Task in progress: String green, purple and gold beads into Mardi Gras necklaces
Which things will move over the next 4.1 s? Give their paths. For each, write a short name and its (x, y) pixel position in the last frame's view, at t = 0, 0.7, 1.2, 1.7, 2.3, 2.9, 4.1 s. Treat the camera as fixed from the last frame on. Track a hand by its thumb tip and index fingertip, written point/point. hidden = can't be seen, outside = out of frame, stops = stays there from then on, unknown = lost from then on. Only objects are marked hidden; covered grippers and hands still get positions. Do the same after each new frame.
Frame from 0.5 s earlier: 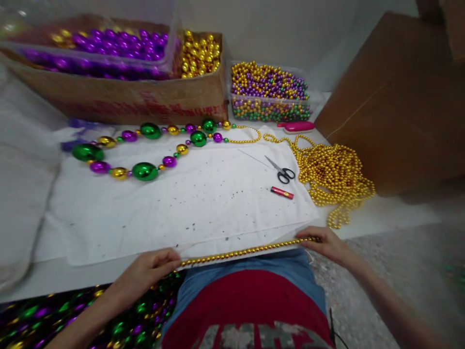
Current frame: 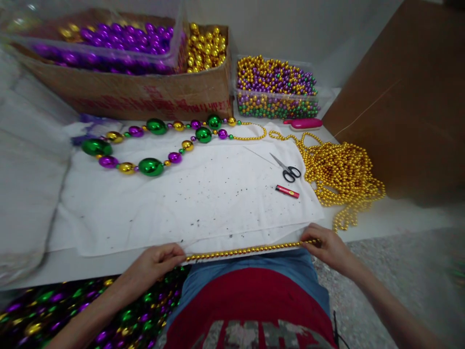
short strand of small gold beads: (246, 251) (253, 256) (253, 256) (246, 251) (247, 251) (245, 252) (234, 183)
left hand: (187, 256)/(182, 267) (182, 266)/(180, 272) (184, 265)/(180, 272) (189, 257)/(182, 267) (189, 257)/(182, 266) (187, 259)/(181, 268) (267, 206)/(271, 209)
right hand: (302, 243)/(301, 247) (304, 251)/(303, 251) (302, 250)/(302, 250) (304, 244)/(303, 246) (304, 244)/(301, 247) (304, 246)/(302, 249) (287, 202)/(286, 205)

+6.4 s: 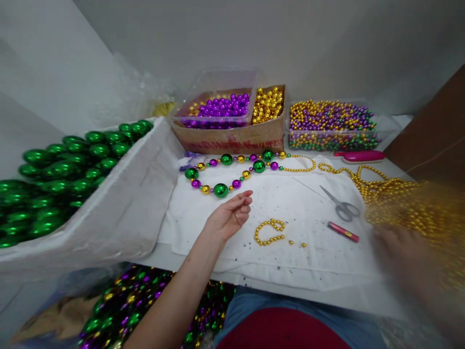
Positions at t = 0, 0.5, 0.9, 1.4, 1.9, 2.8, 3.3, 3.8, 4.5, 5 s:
black-handled scissors: (342, 206) (342, 206) (342, 206) (342, 206) (342, 206) (342, 206) (338, 198) (326, 180) (322, 185) (322, 185)
left hand: (246, 201)/(250, 193) (253, 200)/(255, 190) (248, 213)/(250, 209) (252, 221)/(253, 211) (251, 217)/(251, 208) (301, 230)/(293, 243) (288, 227)/(285, 234) unknown
right hand: (379, 238)/(376, 232) (252, 246)/(248, 250) (340, 273)/(332, 280) (265, 270)/(261, 259) (263, 252)/(263, 256) (289, 241)/(287, 247) (344, 203)/(340, 200) (336, 187)/(329, 181) (311, 203)/(309, 207) (294, 233)/(295, 239)

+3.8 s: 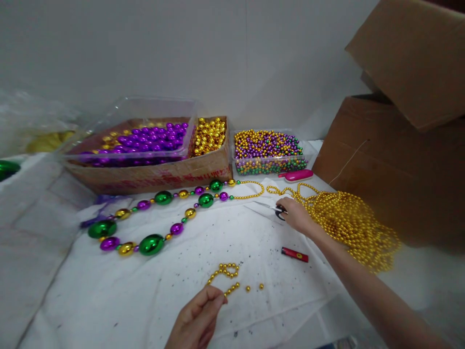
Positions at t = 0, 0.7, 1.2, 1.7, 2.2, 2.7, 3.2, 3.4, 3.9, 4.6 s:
right hand: (285, 213)/(279, 208) (266, 237)/(265, 242) (246, 294)/(249, 302) (253, 289)/(250, 292) (271, 280)/(269, 273) (268, 294)/(269, 303) (279, 293)/(273, 295) (288, 286)/(283, 287) (265, 328)/(252, 336) (277, 266)/(269, 270)

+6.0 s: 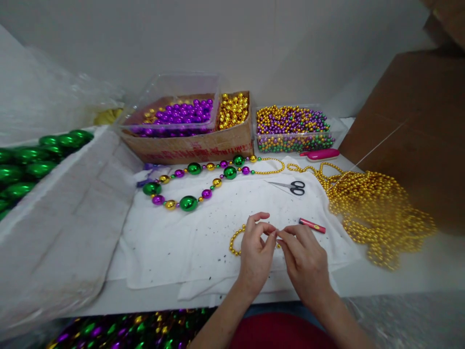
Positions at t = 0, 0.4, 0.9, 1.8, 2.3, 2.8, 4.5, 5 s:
short strand of small gold beads: (236, 238) (236, 238) (236, 238) (236, 238) (236, 238) (236, 238) (258, 199) (230, 224)
left hand: (274, 233)/(278, 235) (278, 236)/(280, 241) (284, 238)/(283, 243) (283, 238)/(285, 240) (252, 229)/(253, 236) (251, 232)/(252, 242) (228, 221)/(224, 228) (195, 240)/(188, 252)
right hand: (284, 241)/(275, 236) (286, 236)/(281, 238) (287, 239)/(281, 241) (313, 223)/(309, 227) (306, 228)/(308, 236) (305, 195)/(305, 202) unknown

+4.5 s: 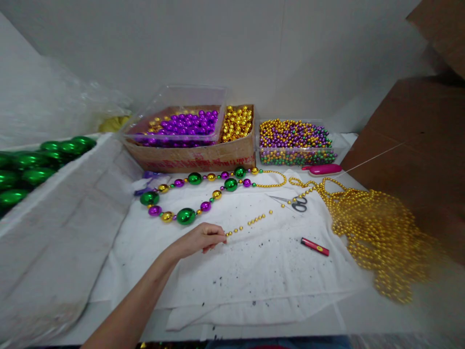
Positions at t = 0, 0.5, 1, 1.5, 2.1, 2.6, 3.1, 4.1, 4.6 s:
short strand of small gold beads: (260, 218) (231, 243) (247, 241) (292, 244) (240, 257) stops
black-handled scissors: (293, 203) (293, 203) (293, 203) (293, 203) (293, 203) (293, 203) (293, 203) (289, 201) (302, 239)
left hand: (228, 240)/(223, 248) (192, 261)/(183, 274) (270, 272)/(271, 280) (250, 275)/(249, 281) (232, 248)/(238, 242) (319, 267)/(325, 269) (284, 248)/(286, 251) (275, 250)/(276, 246) (281, 249)/(286, 245)

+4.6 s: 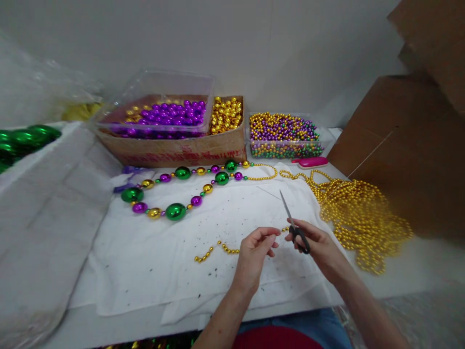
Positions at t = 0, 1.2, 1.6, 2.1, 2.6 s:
black-handled scissors: (294, 226) (322, 296) (312, 279) (292, 191) (292, 197)
left hand: (275, 236)/(279, 233) (285, 246)/(285, 253) (284, 251)/(282, 259) (268, 250)/(267, 259) (262, 249)/(260, 256)
right hand: (296, 237)/(288, 220) (338, 317)/(315, 310) (317, 290)/(303, 279) (294, 198)/(292, 194) (314, 202)/(312, 202)

